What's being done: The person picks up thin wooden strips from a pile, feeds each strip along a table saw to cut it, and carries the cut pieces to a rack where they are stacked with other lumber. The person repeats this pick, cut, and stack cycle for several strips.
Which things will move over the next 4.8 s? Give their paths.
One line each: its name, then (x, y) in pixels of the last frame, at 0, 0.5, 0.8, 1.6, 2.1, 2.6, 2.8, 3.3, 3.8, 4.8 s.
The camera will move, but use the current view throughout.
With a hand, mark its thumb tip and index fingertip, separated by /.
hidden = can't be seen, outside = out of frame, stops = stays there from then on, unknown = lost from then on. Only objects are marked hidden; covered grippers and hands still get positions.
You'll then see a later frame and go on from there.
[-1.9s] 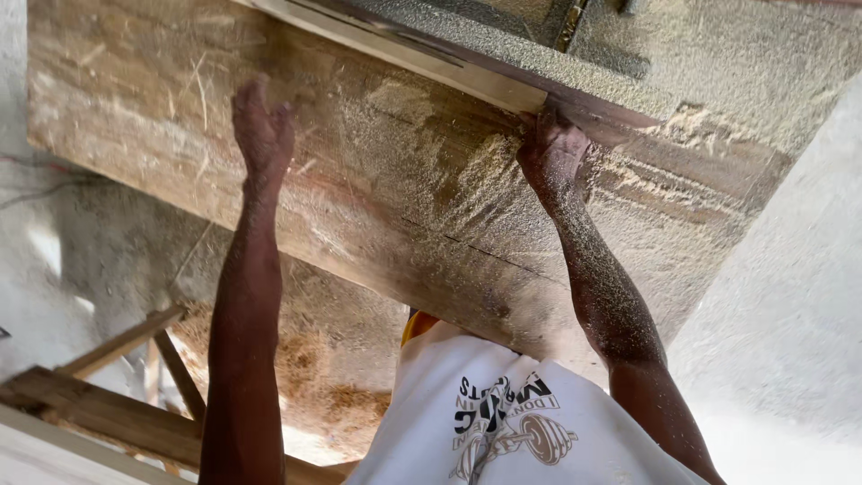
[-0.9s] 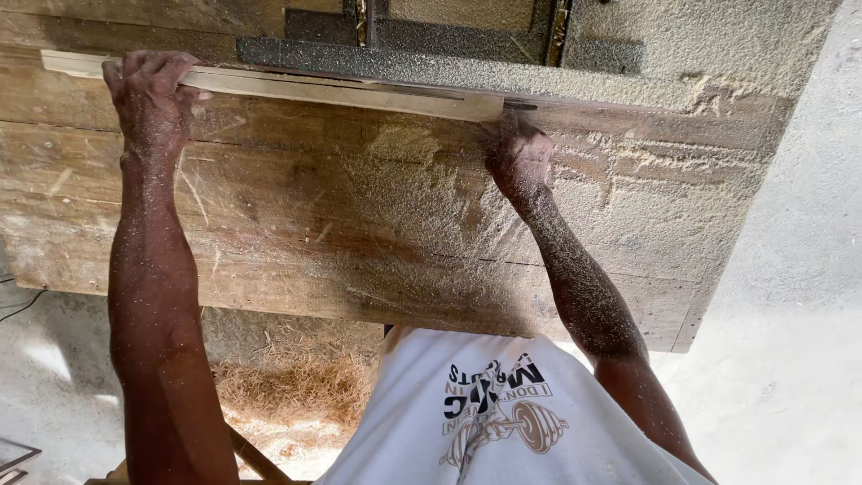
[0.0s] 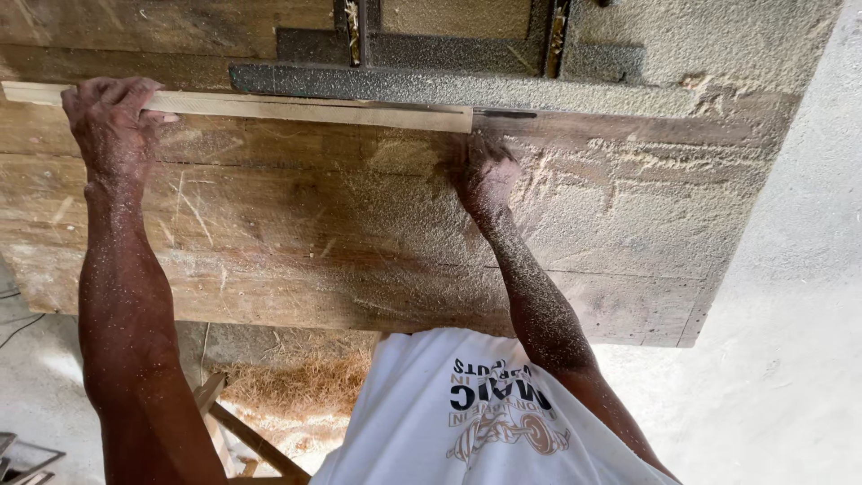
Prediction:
long pale wooden strip: (240, 106) (134, 102) (102, 160) (324, 244) (384, 420) outside outside outside outside outside
pale wooden strip: hidden hidden hidden hidden (372, 316) outside outside outside outside outside
left hand: (158, 101)/(156, 75) (51, 88)/(57, 74) (41, 142)/(52, 139) (377, 257)/(371, 247) (401, 402)/(399, 381) outside outside outside outside outside
right hand: (446, 145)/(462, 146) (441, 166)/(446, 170) (452, 164)/(452, 164) (462, 301)/(469, 294) (494, 334)/(501, 327) (508, 477)/(482, 477) outside outside outside outside

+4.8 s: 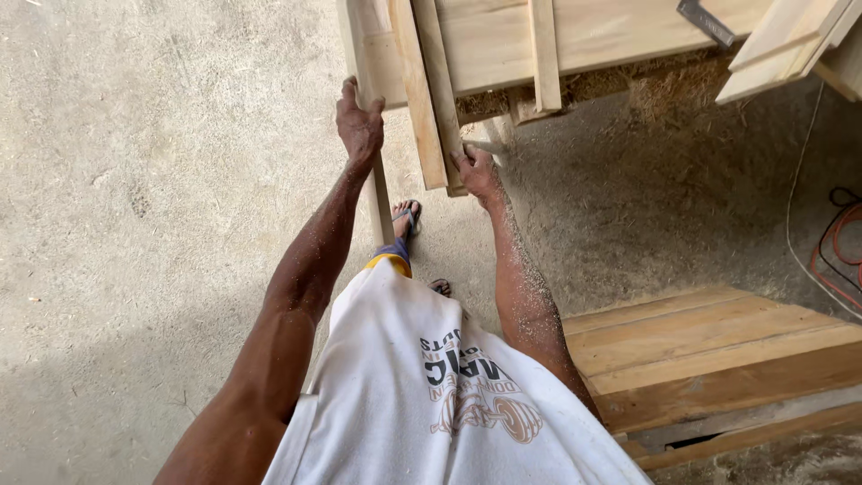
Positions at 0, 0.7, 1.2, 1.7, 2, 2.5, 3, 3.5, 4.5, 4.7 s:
long pale wooden strip: (360, 74) outside outside outside outside outside outside (373, 93) (524, 358) (559, 462)
pale wooden strip: (438, 74) outside outside outside outside (423, 36) (440, 74) (447, 137) stops
tan wooden strip: (415, 81) (415, 81) (415, 81) (415, 81) outside (411, 72) (424, 89) (424, 134) stops
left hand: (383, 92)/(353, 66) outside outside unknown
right hand: (442, 141)/(461, 133) (478, 151)/(492, 154) (445, 32)/(473, 22) (486, 136)/(500, 134) (463, 117)/(474, 120) (439, 109)/(445, 102) (439, 131)/(447, 126) (432, 199)/(429, 205) (419, 434)/(442, 425) (420, 475)/(441, 472)

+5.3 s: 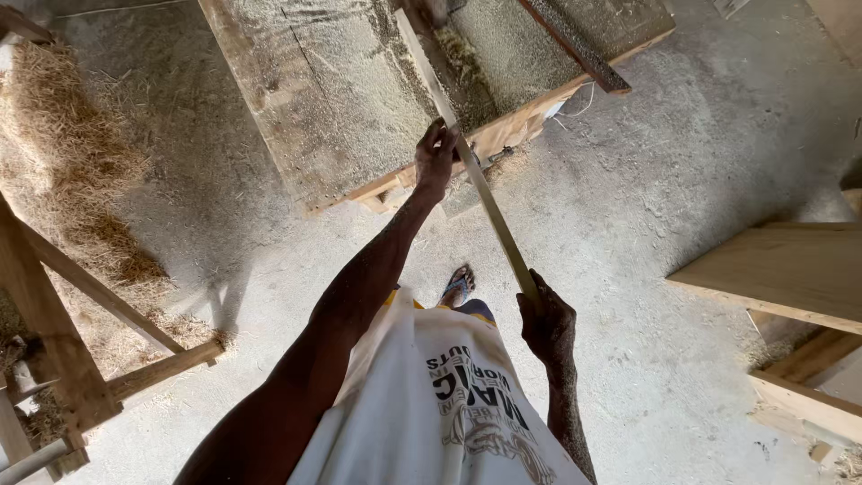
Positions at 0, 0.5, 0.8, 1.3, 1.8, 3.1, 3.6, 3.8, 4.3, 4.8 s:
long pale wooden strip: (465, 151) (460, 81) (448, 55) (435, 33) (430, 21) outside outside outside stops
left hand: (455, 130)/(447, 117) (460, 67)/(445, 55) (445, 38)/(429, 21) (432, 29)/(419, 19) (417, 13)/outside (422, 8)/outside (440, 35)/(432, 31) (434, 21)/(422, 17) (426, 7)/(404, 9) (418, 4)/outside
right hand: (521, 293)/(532, 269) (522, 208)/(527, 192) (509, 184)/(513, 170) (498, 164)/(502, 154) (488, 145)/(494, 136) (461, 74)/(473, 75) (435, 68)/(456, 51) (430, 54)/(450, 46) (447, 81)/(460, 72) (430, 63)/(444, 51)

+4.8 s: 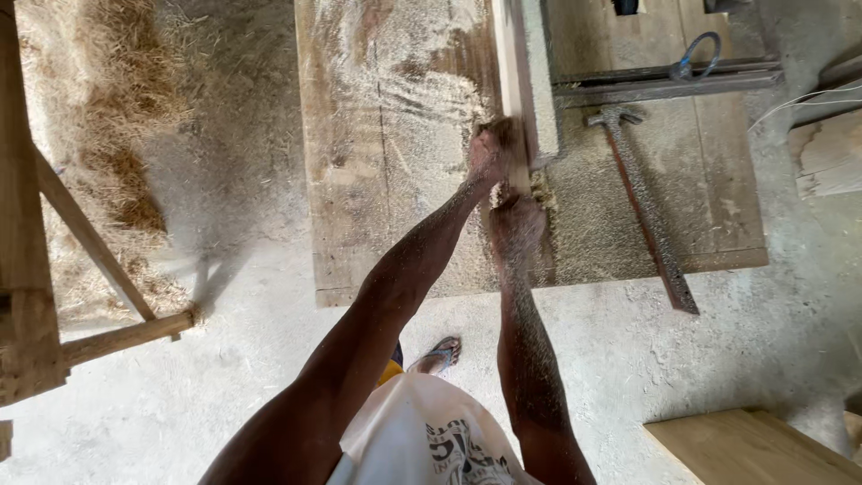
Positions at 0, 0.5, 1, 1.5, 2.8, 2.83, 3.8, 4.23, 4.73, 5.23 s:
long pale wooden strip: (510, 74) (497, 42) (477, 30) outside outside outside outside outside outside outside
left hand: (507, 128)/(511, 121) (342, 116)/(325, 99) (335, 125)/(316, 106) (338, 145)/(318, 112) outside outside outside outside outside outside
right hand: (496, 193)/(513, 187) (500, 157)/(522, 151) (495, 122)/(524, 118) (449, 137)/(469, 106) (440, 127)/(457, 79) (439, 125)/(456, 75) (461, 88)/(479, 91) (440, 69)/(439, 80) (444, 75)/(434, 84) (456, 73)/(457, 80)

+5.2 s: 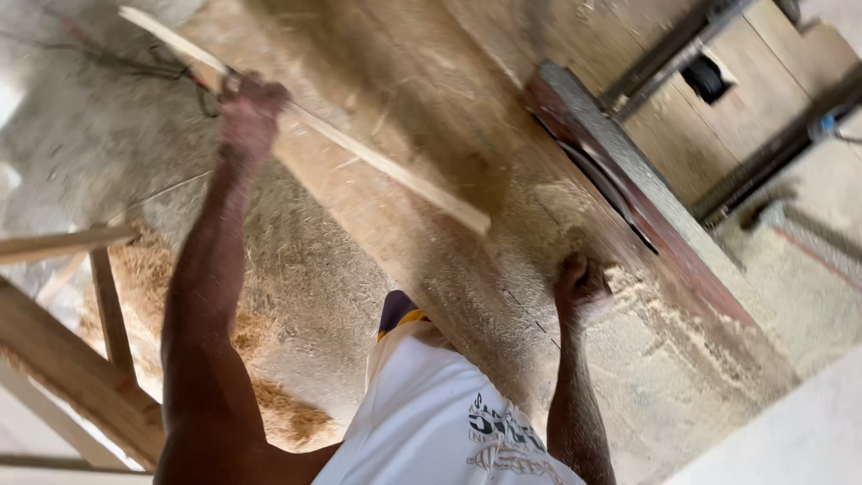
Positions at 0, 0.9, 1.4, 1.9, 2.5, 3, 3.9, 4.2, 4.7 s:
long pale wooden strip: (307, 119) outside outside outside outside outside hidden hidden hidden
left hand: (287, 86)/(290, 84) outside/(361, 483) outside outside outside outside outside outside outside
right hand: (581, 256)/(580, 255) (419, 471)/(434, 468) outside outside outside outside outside outside outside

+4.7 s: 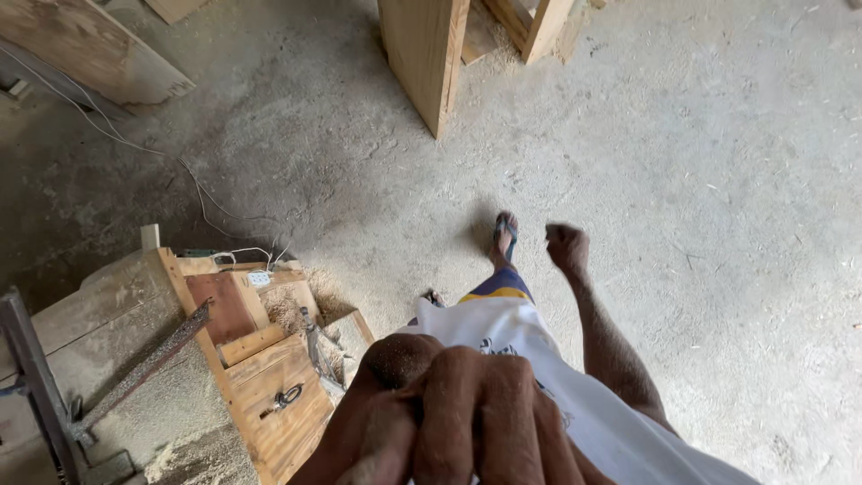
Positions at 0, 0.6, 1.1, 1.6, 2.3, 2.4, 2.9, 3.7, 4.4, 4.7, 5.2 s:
left hand: outside/(589, 479) outside outside (483, 146)/(494, 148) (546, 95)/(549, 99) (574, 61)/(574, 64) (594, 53)/(591, 57) (662, 20)/(658, 29) outside outside outside
right hand: (550, 224)/(549, 225) outside outside outside outside outside outside outside outside outside outside

